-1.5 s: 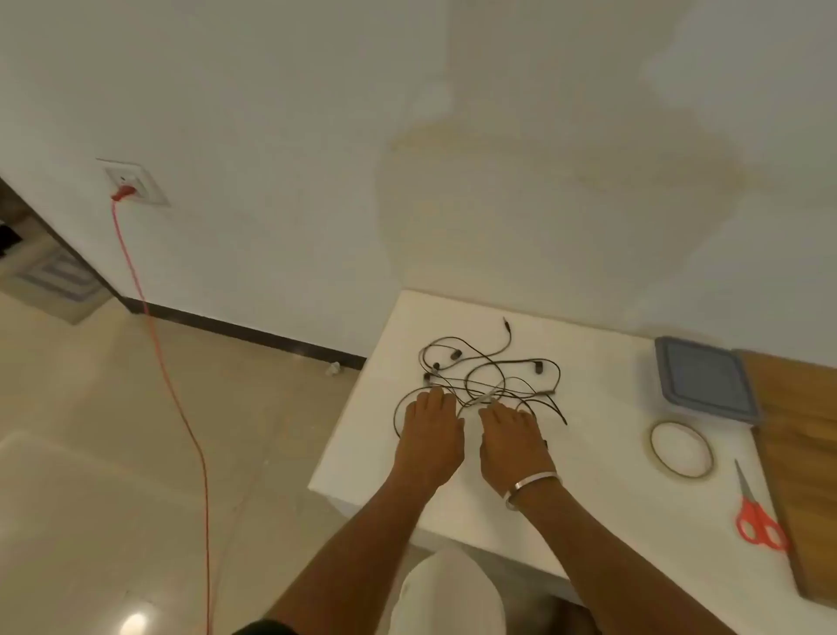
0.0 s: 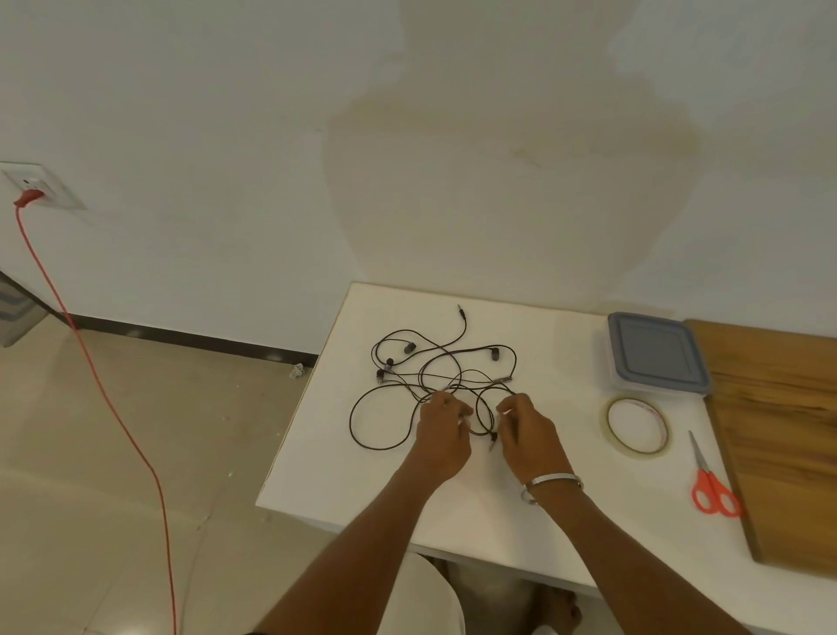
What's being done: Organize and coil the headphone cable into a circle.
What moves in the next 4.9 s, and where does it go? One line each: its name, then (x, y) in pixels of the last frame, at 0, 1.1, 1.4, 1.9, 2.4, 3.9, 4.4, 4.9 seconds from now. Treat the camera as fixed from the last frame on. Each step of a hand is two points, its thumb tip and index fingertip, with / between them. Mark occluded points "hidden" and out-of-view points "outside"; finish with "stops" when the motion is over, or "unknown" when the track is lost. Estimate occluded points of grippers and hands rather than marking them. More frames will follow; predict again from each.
black wired earphones: (445, 403) (465, 394) (490, 376) (482, 389) (492, 412) (513, 386) (520, 385) (535, 372)
left hand: (463, 420)/(469, 411) (470, 394)/(494, 343) (514, 343)/(528, 345) (495, 346)/(495, 360) (558, 337)/(557, 345) (528, 347)/(525, 362) (527, 349)/(524, 364) (532, 357)/(526, 369)
right hand: (501, 413)/(503, 410) (531, 365)/(511, 367) (569, 338)/(552, 328) (664, 363)/(652, 377) (540, 345)/(559, 267) (573, 351)/(572, 355) (585, 381)/(600, 332) (576, 367)/(555, 359)

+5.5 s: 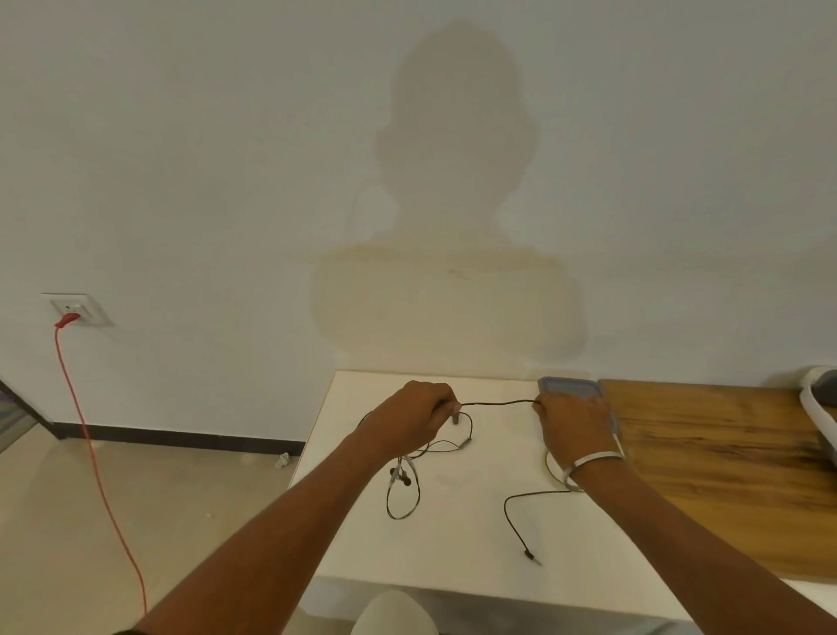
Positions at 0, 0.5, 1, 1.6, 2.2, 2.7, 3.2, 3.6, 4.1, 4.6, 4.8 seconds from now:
black wired earphones: (464, 412) (465, 431) (488, 396) (481, 459) (496, 428) (491, 429) (470, 457) (483, 454) (481, 448) (480, 469) (481, 473)
left hand: (454, 401)/(452, 416) (465, 399)/(465, 410) (451, 402)/(452, 417) (466, 409)/(465, 420) (457, 413)/(458, 410) (454, 418)/(454, 419) (457, 411)/(460, 420) (466, 422)/(455, 398) (463, 434)/(460, 435) (458, 448)/(481, 444) (474, 430)/(480, 449)
right hand: (538, 412)/(537, 410) (500, 402)/(482, 394) (532, 402)/(529, 400) (506, 436)/(486, 424) (537, 433)/(527, 431) (522, 410)/(517, 413) (468, 419)/(467, 418) (476, 415)/(477, 419) (476, 420)/(480, 422) (482, 428)/(475, 424) (479, 432)/(475, 427)

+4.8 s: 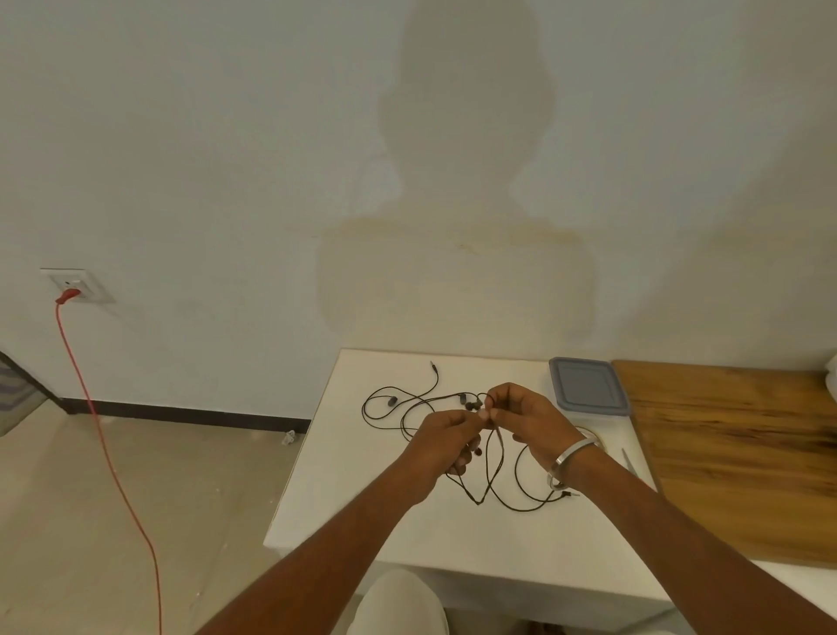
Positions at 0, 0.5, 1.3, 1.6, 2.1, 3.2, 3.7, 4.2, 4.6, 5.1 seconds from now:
black wired earphones: (492, 456) (490, 448) (504, 437) (484, 441) (510, 424) (514, 437) (498, 445) (522, 439) (516, 443) (513, 442)
left hand: (484, 411)/(491, 431) (466, 412)/(471, 418) (472, 406)/(465, 424) (484, 404)/(484, 413) (459, 398)/(464, 415) (466, 395)/(467, 414) (479, 397)/(477, 418) (462, 405)/(462, 422) (460, 428)/(463, 441) (467, 406)/(482, 426)
right hand: (490, 413)/(485, 409) (507, 443)/(478, 463) (507, 407)/(498, 404) (481, 424)/(476, 384) (542, 376)/(534, 382) (536, 384)/(531, 387) (481, 402)/(474, 398) (541, 395)/(526, 391) (549, 393)/(538, 390) (537, 404)/(533, 405)

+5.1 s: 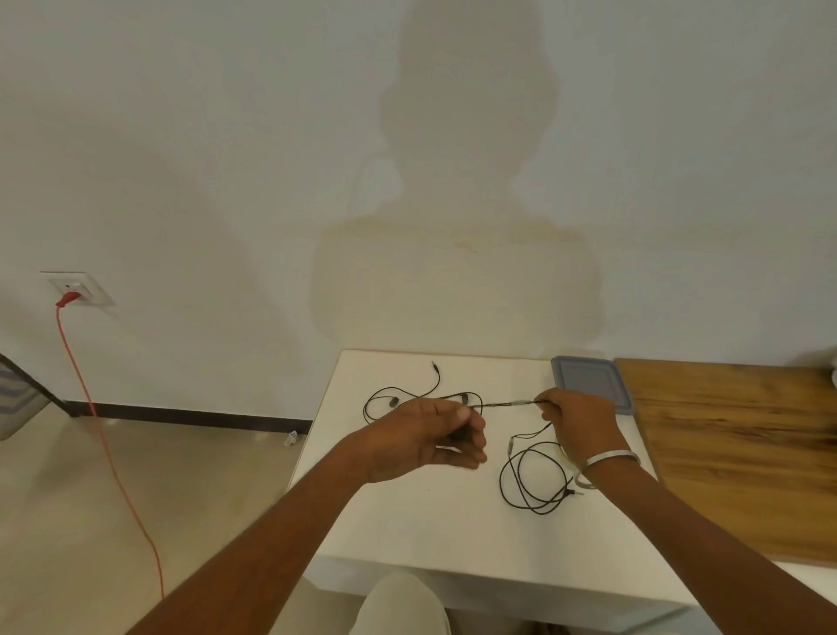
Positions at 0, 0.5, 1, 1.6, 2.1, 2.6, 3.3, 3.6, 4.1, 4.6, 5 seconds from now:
black wired earphones: (515, 443) (497, 452) (454, 471) (482, 435) (483, 434) (477, 441) (458, 434) (445, 444) (471, 427) (469, 434) (463, 425)
left hand: (468, 407)/(484, 427) (422, 348)/(446, 346) (422, 359)/(440, 354) (458, 414)/(477, 426) (463, 417)/(483, 435) (469, 421)/(484, 442) (449, 378)/(471, 374) (451, 393)/(468, 393) (471, 417)/(491, 424) (470, 404)/(490, 420) (455, 389)/(480, 393)
right hand: (540, 404)/(536, 405) (508, 476)/(506, 483) (477, 485)/(465, 488) (471, 411)/(475, 421) (476, 404)/(479, 410) (473, 407)/(479, 415) (461, 472)/(455, 475) (456, 462)/(450, 470) (479, 406)/(483, 409) (486, 400)/(477, 407) (476, 442)/(475, 465)

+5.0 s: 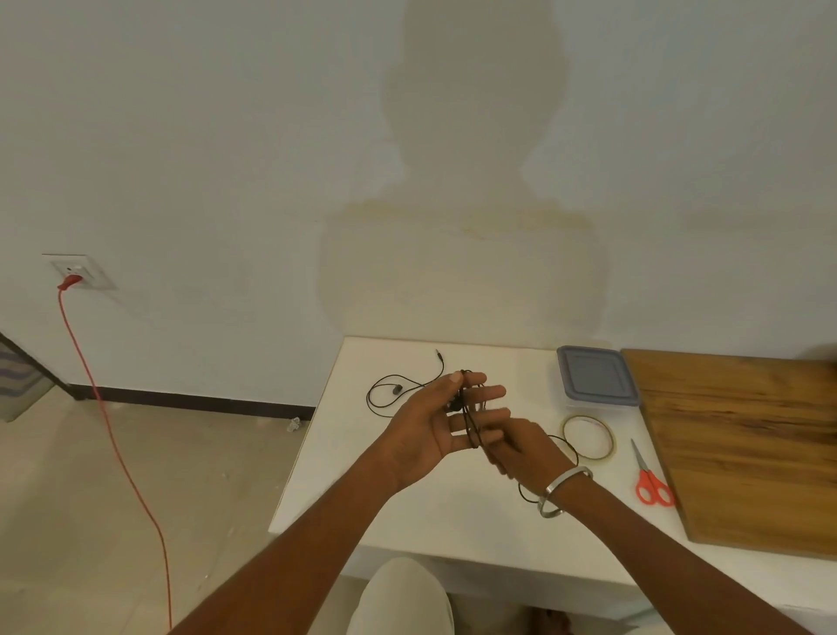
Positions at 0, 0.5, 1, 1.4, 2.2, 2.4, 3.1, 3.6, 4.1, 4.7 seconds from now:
black wired earphones: (469, 414) (452, 423) (477, 422) (474, 438) (460, 408) (451, 416) (475, 420) (476, 437) (469, 405) (457, 419)
left hand: (461, 378)/(487, 381) (462, 390)/(479, 396) (480, 417)/(494, 429) (484, 403)/(495, 428) (458, 373)/(480, 380) (464, 385)/(480, 393) (481, 423)/(490, 447) (480, 402)/(486, 432) (463, 375)/(492, 386) (474, 414)/(472, 440)
right hand: (482, 431)/(480, 454) (477, 444)/(469, 456) (498, 407)/(496, 410) (500, 396)/(492, 404) (470, 451)/(457, 463) (470, 452)/(459, 461) (491, 405)/(488, 411) (499, 408)/(488, 411) (478, 438)/(465, 446) (471, 442)/(465, 444)

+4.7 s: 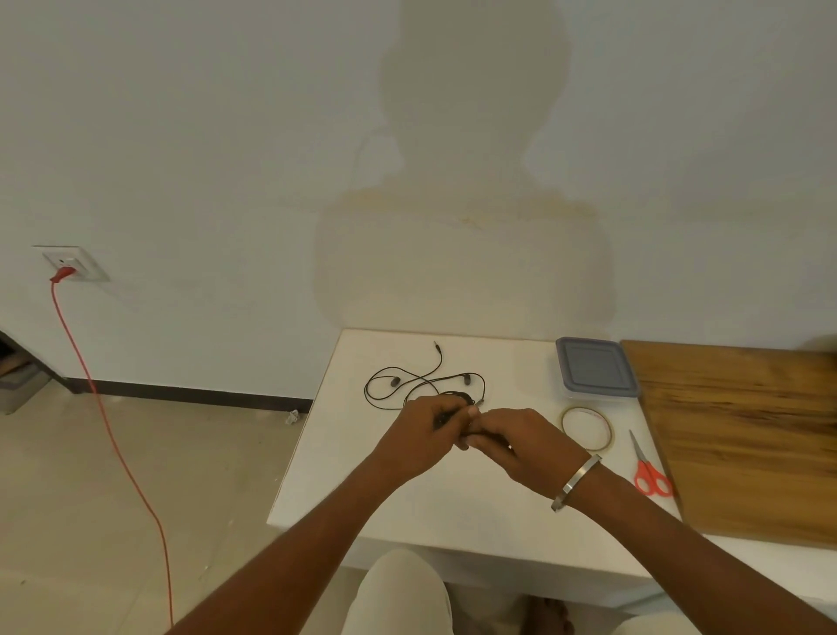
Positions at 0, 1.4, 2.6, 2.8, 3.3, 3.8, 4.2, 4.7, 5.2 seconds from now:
black wired earphones: (455, 411) (453, 441) (462, 438) (471, 438) (514, 439) (525, 416) (522, 417) (524, 414) (526, 408)
left hand: (472, 405)/(470, 432) (454, 399)/(448, 428) (459, 396)/(459, 421) (473, 399)/(478, 423) (502, 417)/(499, 418) (510, 398)/(504, 400) (515, 400)/(511, 385) (511, 403)/(511, 377) (395, 387)/(391, 372)
right hand: (469, 434)/(463, 436) (481, 411)/(471, 401) (487, 413)/(485, 409) (497, 411)/(491, 401) (530, 407)/(514, 403) (531, 398)/(522, 395) (529, 408)/(524, 400) (526, 401)/(524, 394) (468, 381)/(467, 377)

